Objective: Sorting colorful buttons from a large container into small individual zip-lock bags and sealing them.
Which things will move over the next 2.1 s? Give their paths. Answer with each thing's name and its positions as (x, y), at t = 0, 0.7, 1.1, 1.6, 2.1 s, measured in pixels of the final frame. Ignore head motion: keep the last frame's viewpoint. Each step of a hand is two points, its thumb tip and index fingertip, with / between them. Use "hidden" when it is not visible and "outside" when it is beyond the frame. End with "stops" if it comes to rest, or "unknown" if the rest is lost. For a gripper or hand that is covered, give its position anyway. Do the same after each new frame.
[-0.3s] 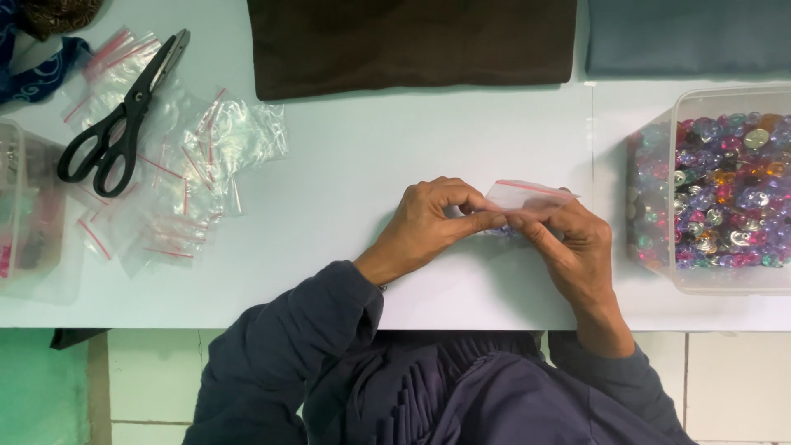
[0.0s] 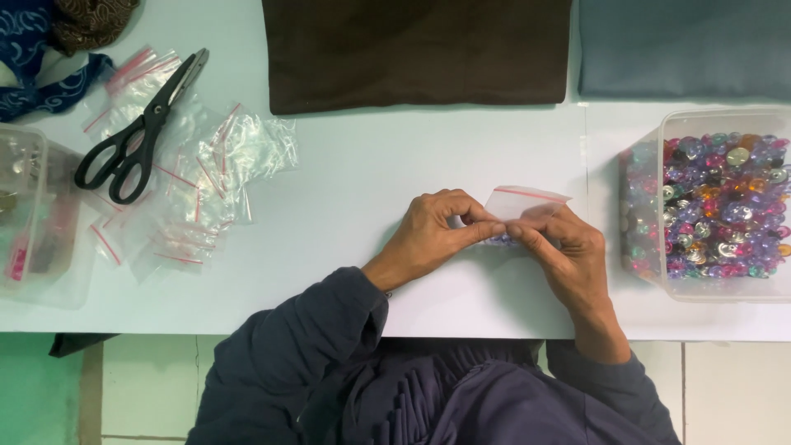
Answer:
small zip-lock bag of purple buttons: (517, 215) (498, 210) (386, 167) (98, 236) outside
left hand: (505, 228)/(499, 226) (486, 217)/(484, 210) (374, 182)/(381, 180) (17, 255)/(46, 244) outside
right hand: (510, 227)/(509, 232) (493, 218)/(490, 220) (396, 181)/(394, 179) (127, 247)/(126, 222) outside

